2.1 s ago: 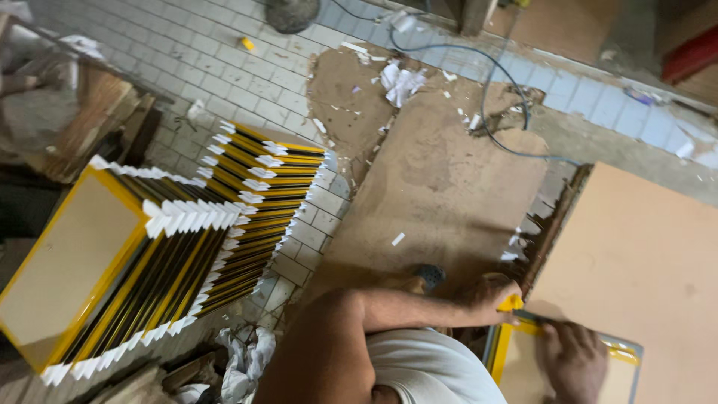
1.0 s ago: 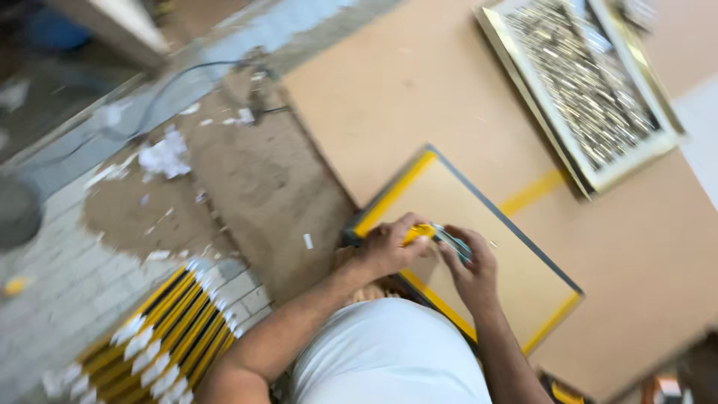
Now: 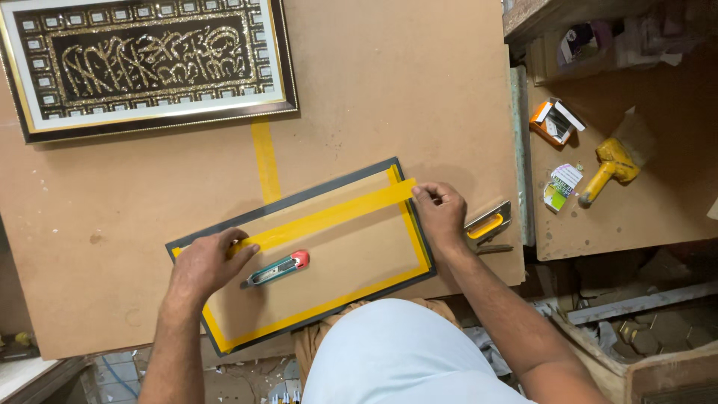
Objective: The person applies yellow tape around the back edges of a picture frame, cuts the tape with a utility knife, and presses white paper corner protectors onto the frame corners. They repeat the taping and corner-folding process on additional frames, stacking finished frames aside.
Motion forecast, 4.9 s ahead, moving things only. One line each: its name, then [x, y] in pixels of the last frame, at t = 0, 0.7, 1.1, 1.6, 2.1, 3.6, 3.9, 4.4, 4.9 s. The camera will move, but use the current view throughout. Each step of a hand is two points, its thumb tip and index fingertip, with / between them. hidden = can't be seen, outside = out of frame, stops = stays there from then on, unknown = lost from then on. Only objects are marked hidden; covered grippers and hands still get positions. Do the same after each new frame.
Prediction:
picture frame with yellow-taped back: [303, 256] [303, 256] [303, 256] [303, 256] [318, 247] stops
yellow tape roll: [233, 246] [241, 220] [246, 217] [248, 208] [174, 236] [165, 240] [178, 231] stops
teal and red utility knife: [277, 269] [277, 269] [277, 269] [277, 269] [277, 269] [277, 269] [269, 262] [205, 256] [198, 264]
left hand: [257, 247]/[244, 235] [248, 220]/[243, 213] [252, 218]/[246, 212] [256, 211]/[251, 207] [190, 234]/[199, 210] [176, 240]/[183, 230] [187, 239]/[186, 232] stops
right hand: [413, 186]/[415, 186] [390, 163]/[395, 165] [387, 165]/[409, 148] [324, 211]/[359, 152] [335, 192]/[381, 141] [138, 293]/[169, 224] [260, 275]/[263, 232] [206, 278]/[207, 237] [197, 286]/[198, 243]

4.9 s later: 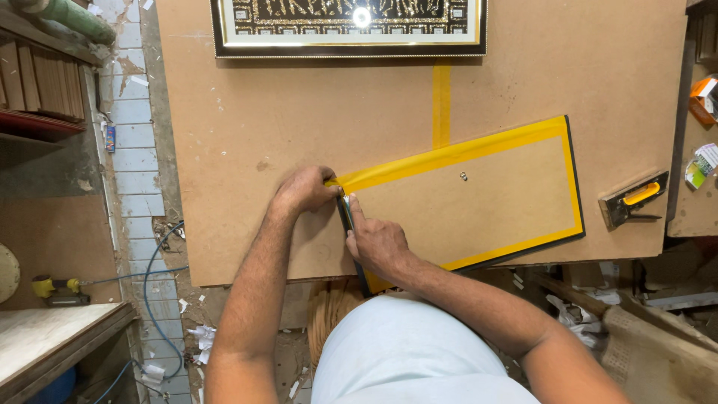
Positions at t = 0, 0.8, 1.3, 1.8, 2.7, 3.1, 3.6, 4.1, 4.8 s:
picture frame with yellow-taped back: [460, 205] [460, 205] [460, 205] [460, 205] [460, 205] [460, 205] [465, 204] [474, 195] [426, 212]
yellow tape roll: [329, 184] [307, 183] [291, 192] stops
teal and red utility knife: [348, 215] [403, 232] [412, 223] [412, 223] [412, 223] [412, 223] [412, 223] [533, 143] [639, 61]
left hand: [341, 189]/[335, 181] [310, 185]/[309, 179] [338, 189]/[334, 169] [389, 174]/[382, 169] [366, 168]/[360, 168] [370, 167]/[362, 169] [400, 188]/[366, 174] [573, 192]/[536, 158] [482, 265]/[487, 218]
right hand: [351, 236]/[355, 194] [402, 248]/[400, 217] [396, 205]/[394, 178] [515, 147]/[511, 131] [374, 180]/[377, 171] [516, 140]/[527, 132] [579, 151]/[608, 115] [710, 190]/outside [714, 168]/[709, 166]

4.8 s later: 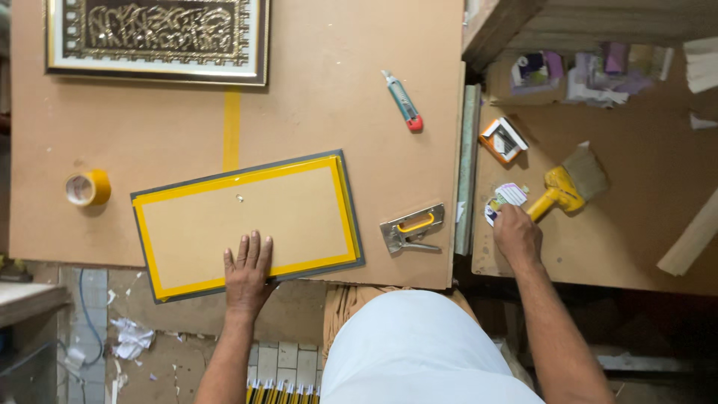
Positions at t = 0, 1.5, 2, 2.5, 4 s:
picture frame with yellow-taped back: [247, 227] [161, 195] [163, 189] [156, 228] [227, 238]
metal staple gun with yellow grip: [413, 229] [413, 229] [413, 229] [413, 229] [396, 236]
white paper corner protector with green print: [507, 199] [307, 170] [306, 168] [305, 213] [351, 222]
left hand: [280, 281]/[270, 234] [291, 173]/[278, 152] [293, 173]/[288, 158] [268, 232]/[266, 204] [346, 237]/[340, 218]
right hand: [500, 208]/[500, 206] [333, 179]/[341, 172] [322, 171]/[329, 165] [307, 221]/[318, 206] [395, 253]/[403, 233]

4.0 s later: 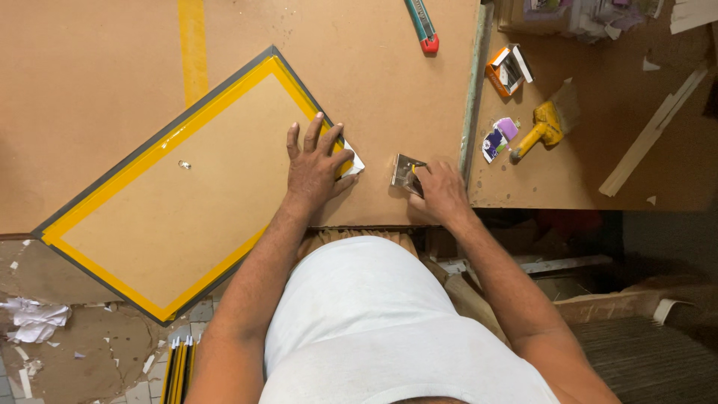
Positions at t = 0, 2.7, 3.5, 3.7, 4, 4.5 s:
picture frame with yellow-taped back: [196, 185] [404, 196] outside outside hidden hidden
metal staple gun with yellow grip: [408, 174] [419, 161] stops
white paper corner protector with green print: [352, 160] [522, 148] hidden hidden hidden hidden
white paper corner protector with purple print: [499, 139] [499, 139] [506, 106] [512, 45] [435, 109] [426, 123]
left hand: [357, 178]/[352, 156] [363, 221]/[360, 194] [482, 200]/[490, 169] [472, 177]/[492, 123] [491, 194]/[528, 88] [472, 196]/[540, 154]
right hand: [408, 192]/[416, 171] [502, 129]/[506, 132] [518, 108]/[520, 108] [570, 89]/[568, 81] [466, 123]/[504, 92] [437, 135]/[491, 95]

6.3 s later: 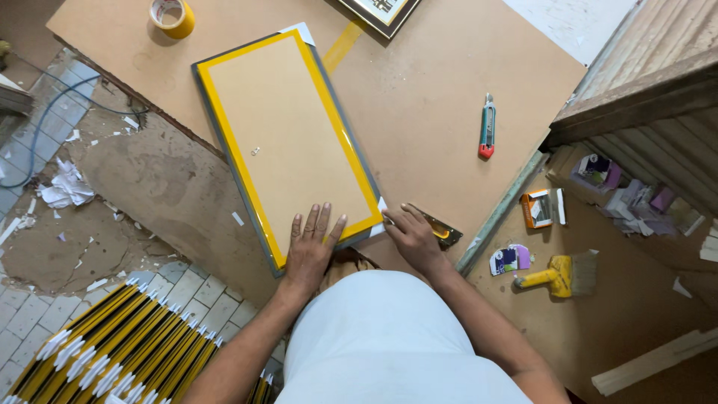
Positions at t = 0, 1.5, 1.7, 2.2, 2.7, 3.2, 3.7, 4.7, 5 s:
picture frame with yellow-taped back: [288, 148] [284, 149] [282, 145] [282, 148] [270, 122] [353, 153] [337, 111] [343, 107] [322, 109]
metal staple gun with yellow grip: [435, 228] [394, 231] [401, 234] [437, 225] [444, 226] [452, 223] stops
white paper corner protector with purple print: [379, 218] [383, 214] [381, 214] [383, 202] [408, 210] [448, 217] hidden hidden hidden
white paper corner protector with purple print: [509, 259] [509, 259] [509, 259] [509, 259] [509, 259] [523, 265] [454, 199] [414, 174] [408, 194]
left hand: [328, 242]/[345, 212] [385, 227]/[382, 214] [380, 222]/[373, 192] [261, 183]/[225, 164] [304, 138]/[289, 143] [400, 210]/[408, 192] [422, 186]/[432, 169] [422, 175]/[435, 164] [413, 197]/[426, 182]
right hand: [390, 225]/[385, 220] [378, 233]/[399, 238] [386, 235]/[409, 237] [367, 238]/[360, 211] [448, 229]/[466, 215] [520, 268]/[524, 262] [468, 226]/[474, 223] [427, 187]/[445, 184] [413, 199]/[429, 192]

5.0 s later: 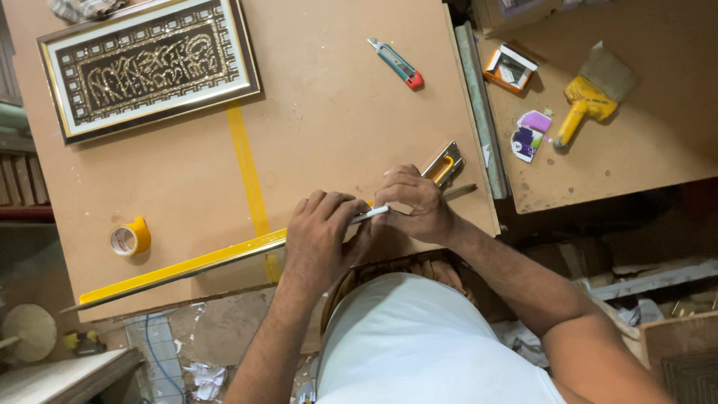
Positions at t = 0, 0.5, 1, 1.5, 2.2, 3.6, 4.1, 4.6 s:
picture frame with yellow-taped back: [224, 258] [260, 273] [269, 258] [268, 263] [266, 265] [259, 319] hidden hidden
metal staple gun with yellow grip: [443, 169] [443, 169] [443, 169] [446, 191] [412, 217] [447, 190] stops
white paper corner protector with purple print: hidden [343, 176] [295, 147] [297, 150] [301, 149] hidden hidden hidden
white paper corner protector with purple print: [371, 213] [388, 250] [381, 206] [392, 207] [395, 204] hidden hidden hidden
white paper corner protector with purple print: [530, 135] [530, 135] [530, 135] [530, 135] [530, 135] [530, 135] [543, 129] [517, 117]
left hand: [367, 227]/[362, 208] [285, 304]/[281, 278] [368, 257]/[362, 214] [388, 222]/[378, 206] [391, 222]/[380, 206] unknown
right hand: [374, 220]/[379, 203] [393, 248]/[389, 243] [378, 213]/[373, 208] [433, 219]/[429, 184] [391, 229]/[406, 222] [364, 219]/[341, 207] [532, 144]/[538, 129] [526, 119]/[524, 116]

